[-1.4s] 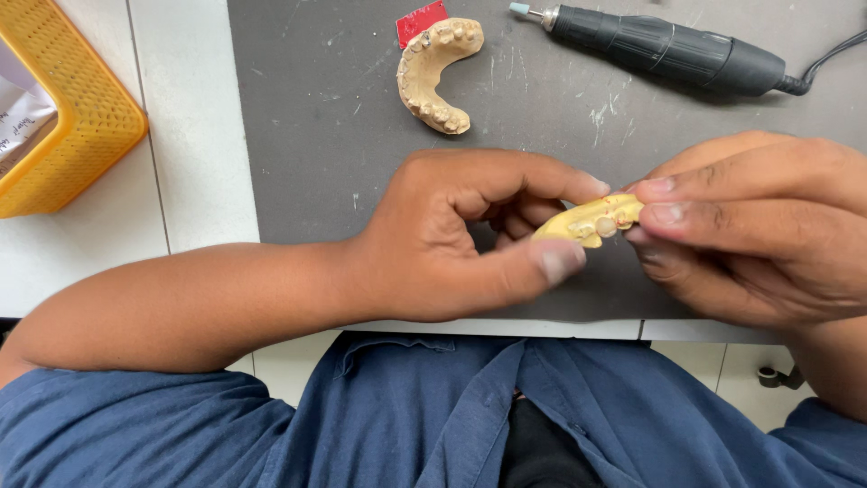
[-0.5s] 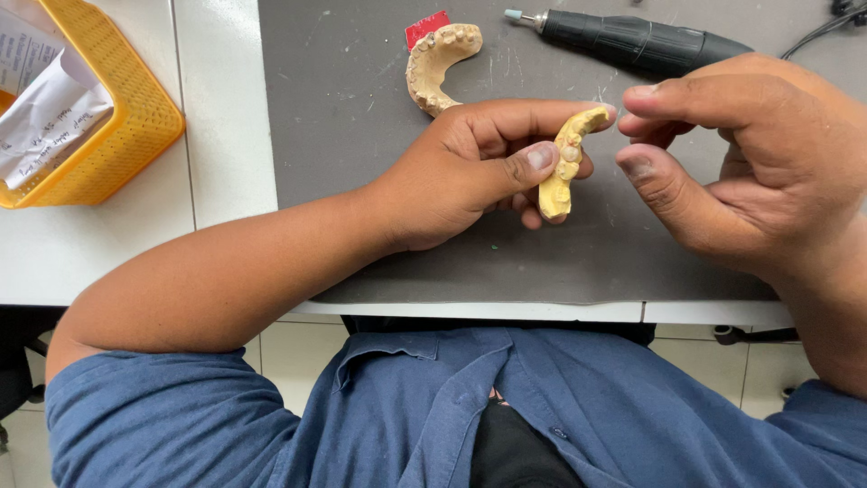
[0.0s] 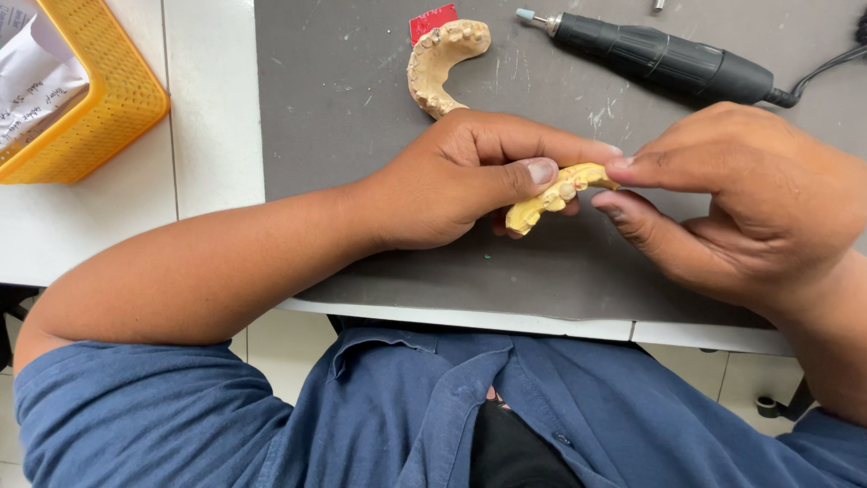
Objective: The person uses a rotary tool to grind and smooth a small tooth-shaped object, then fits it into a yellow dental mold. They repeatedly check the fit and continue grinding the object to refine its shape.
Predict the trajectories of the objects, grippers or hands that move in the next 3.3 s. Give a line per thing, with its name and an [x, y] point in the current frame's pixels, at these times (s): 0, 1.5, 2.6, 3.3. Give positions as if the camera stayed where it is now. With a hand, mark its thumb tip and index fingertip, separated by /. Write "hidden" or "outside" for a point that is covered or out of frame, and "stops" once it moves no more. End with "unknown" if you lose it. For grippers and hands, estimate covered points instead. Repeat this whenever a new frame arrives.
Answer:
beige full-arch dental cast: [433, 62] [449, 48] [446, 29] hidden
small tooth-shaped crown: [566, 191] [565, 173] [558, 184] [558, 184]
left hand: [556, 169]/[609, 160] [456, 122]/[453, 20] [465, 79]/[425, 40] [415, 9]/[399, 23]
right hand: [600, 199]/[623, 161] [583, 156]/[588, 127] [558, 228]/[590, 113] [553, 217]/[548, 121]

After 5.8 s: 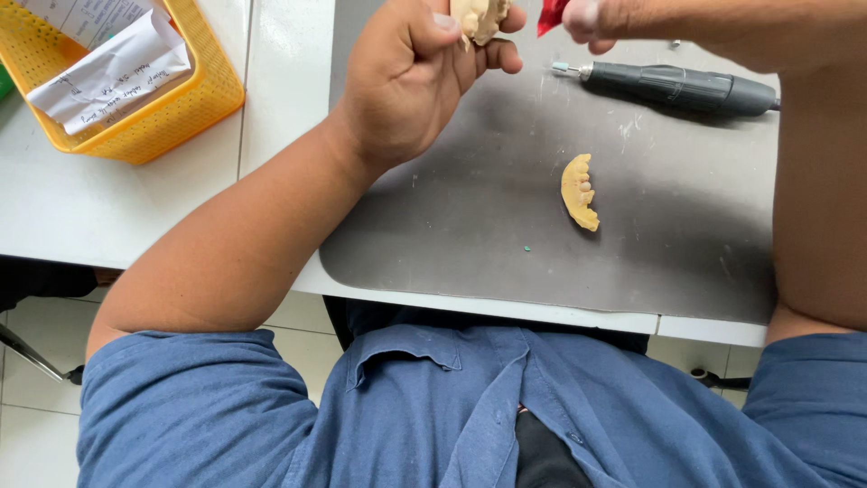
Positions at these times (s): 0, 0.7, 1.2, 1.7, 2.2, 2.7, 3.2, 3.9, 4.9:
yellow partial dental mold: [577, 192] [577, 192] [577, 192] [577, 192] [577, 192] [611, 176] [619, 155] [651, 191] [660, 194]
beige full-arch dental cast: [477, 18] [497, 5] [486, 17] [477, 22] [471, 23] [475, 23] [516, 48] [576, 166] [583, 181]
red and blue articulating paper: [551, 15] [545, 14] [541, 13] [535, 10] [532, 6] [528, 7] [579, 51] [694, 139] [711, 150]
small tooth-shaped crown: [585, 187] [585, 187] [585, 187] [585, 187] [585, 187] [607, 174] [609, 150] hidden hidden
left hand: [442, 17]/[500, 13] outside [510, 37]/outside [504, 18]/[526, 4] [497, 3]/outside outside [539, 54]/[557, 15] [610, 186]/[625, 133] [614, 241]/[635, 158]
right hand: [578, 20]/[561, 34] [635, 3]/[629, 14] [581, 9]/[551, 23] [602, 49]/[601, 46] [594, 247]/[622, 196] [629, 206]/[622, 172] [630, 191]/[627, 168] [624, 236]/[658, 200] [635, 240]/[667, 204]

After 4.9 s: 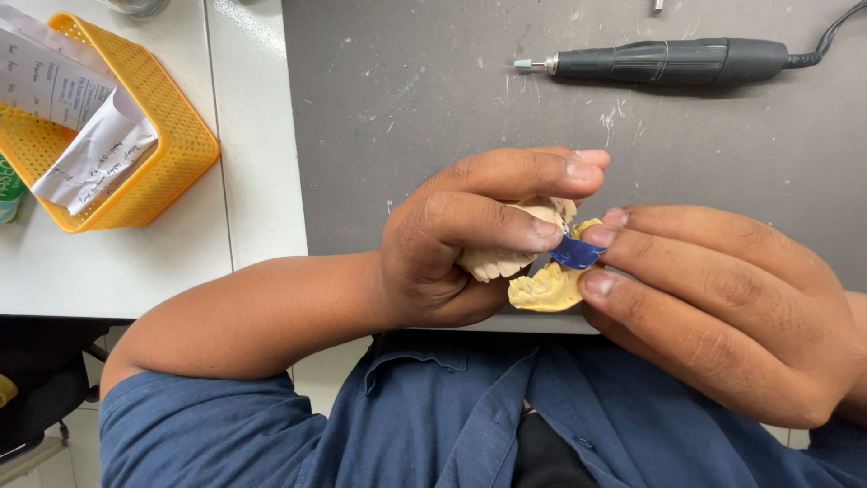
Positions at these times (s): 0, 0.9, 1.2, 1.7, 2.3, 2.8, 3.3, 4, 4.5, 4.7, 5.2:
yellow partial dental mold: [553, 285] [557, 280] [561, 281] [564, 282] [558, 290] [556, 296] [560, 291] [573, 308] [569, 311] [564, 326] [556, 311]
beige full-arch dental cast: [512, 247] [517, 257] [518, 258] [519, 261] [519, 252] [514, 253] [517, 243] [540, 259] [541, 269] [532, 291] [532, 272]
red and blue articulating paper: [576, 252] [574, 236] [577, 238] [579, 243] [575, 251] [575, 258] [577, 255] [584, 278] [581, 278] [575, 299] [572, 282]
left hand: [568, 295]/[545, 231] [569, 305]/[558, 247] [572, 308]/[559, 246] [570, 312]/[553, 252] [555, 337]/[546, 264] [562, 357]/[541, 272] [573, 344]/[544, 272] [583, 336]/[559, 286] [595, 336]/[558, 291] [597, 327]/[548, 297] [597, 324]/[546, 278]
right hand: [595, 291]/[602, 267] [598, 287]/[603, 263] [598, 284]/[603, 261] [600, 290]/[605, 264] [589, 301]/[597, 272] [590, 310]/[595, 275] [596, 311]/[593, 278] [615, 296]/[604, 281] [605, 296]/[595, 285] [609, 298]/[591, 297] [607, 298]/[585, 290]

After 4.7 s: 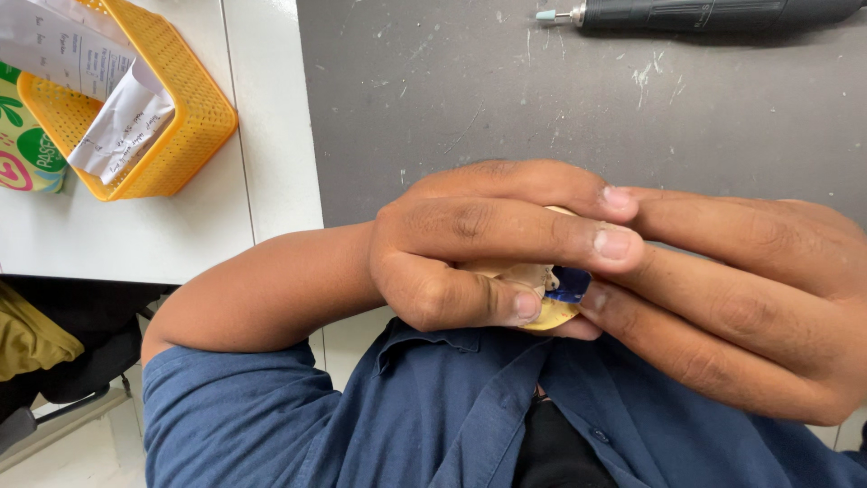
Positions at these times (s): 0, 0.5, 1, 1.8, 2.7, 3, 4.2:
yellow partial dental mold: [553, 312] [545, 296] [554, 313] [561, 302] [555, 327] [550, 303] [555, 318]
beige full-arch dental cast: [523, 274] [522, 253] [531, 275] [529, 257] [534, 276] [537, 259] [518, 289]
red and blue articulating paper: [569, 283] [566, 265] [572, 289] [568, 281] [565, 311] [570, 282] [559, 308]
left hand: [598, 313]/[531, 281] [598, 311]/[530, 260] [601, 317]/[534, 283] [564, 338]/[525, 275] [563, 378]/[521, 298] [578, 338]/[529, 277] [599, 357]/[513, 307]
right hand: [615, 283]/[590, 281] [614, 283]/[585, 274] [619, 295]/[597, 284] [593, 296]/[613, 239] [597, 325]/[609, 283] [601, 306]/[604, 275] [622, 322]/[592, 327]

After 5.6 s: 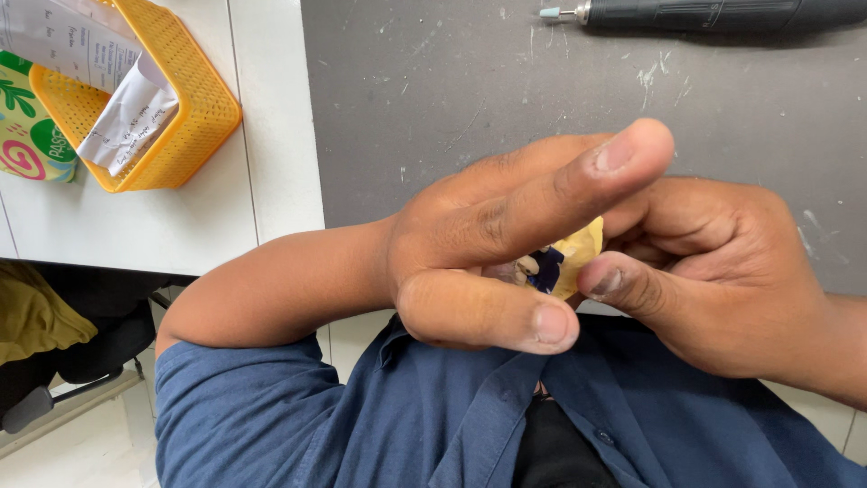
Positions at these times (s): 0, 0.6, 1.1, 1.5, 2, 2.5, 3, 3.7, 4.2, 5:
yellow partial dental mold: [574, 255] [579, 202] [581, 193] [580, 196] [587, 195] [590, 199] [578, 132] [657, 133] [662, 125] [603, 157]
beige full-arch dental cast: [515, 268] [523, 221] [517, 217] [520, 219] [529, 219] [528, 227] [509, 195] [485, 154] [485, 132] [484, 96]
red and blue articulating paper: [546, 267] [546, 214] [537, 208] [540, 210] [547, 211] [548, 222] [538, 181] [525, 129] [523, 111] [523, 111]
small tooth-shaped crown: hidden hidden hidden hidden hidden hidden hidden [647, 157] [649, 144] [609, 163]
left hand: [568, 291]/[561, 307] [585, 243]/[597, 244] [593, 224]/[603, 222] [595, 217]/[603, 217] [580, 227]/[577, 236] [582, 244]/[585, 236] [549, 186]/[554, 156] [542, 149]/[558, 85] [534, 146]/[575, 109] [579, 178]/[575, 145]
right hand: [606, 277]/[577, 254] [593, 218]/[571, 217] [591, 211]/[567, 217] [586, 216]/[569, 213] [589, 215]/[578, 210] [589, 213]/[576, 206] [600, 176]/[555, 188] [677, 142]/[627, 131] [665, 149]/[649, 109] [611, 170]/[624, 141]

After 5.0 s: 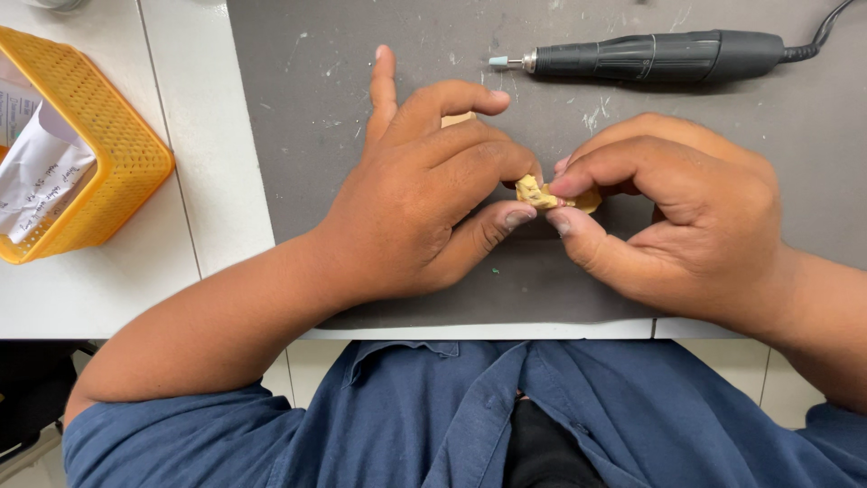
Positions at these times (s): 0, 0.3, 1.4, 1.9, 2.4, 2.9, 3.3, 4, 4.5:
yellow partial dental mold: [553, 195] [538, 183] [533, 161] [517, 169] stops
small tooth-shaped crown: [557, 199] [554, 185] [555, 216] [552, 227] [554, 191] [537, 237] [552, 254] [546, 247] [546, 248]
black rotary tool: [650, 57] [650, 57] [650, 57] [650, 57] [633, 52] [669, 159] [616, 190] [593, 198] [594, 193]
left hand: [530, 213]/[524, 182] [516, 191]/[508, 165] [519, 219]/[520, 205] [531, 234]/[529, 233] [526, 204]/[536, 202] [511, 232]/[521, 240] [534, 248]/[536, 269] [531, 237]/[536, 266] [529, 233]/[541, 260]
right hand: [559, 205]/[569, 179] [561, 191]/[575, 172] [564, 234]/[560, 204] [544, 233]/[570, 206] [578, 89]/[597, 30] [574, 238]/[643, 161] [550, 270]/[624, 177] [532, 264]/[604, 179] [529, 260]/[603, 176]

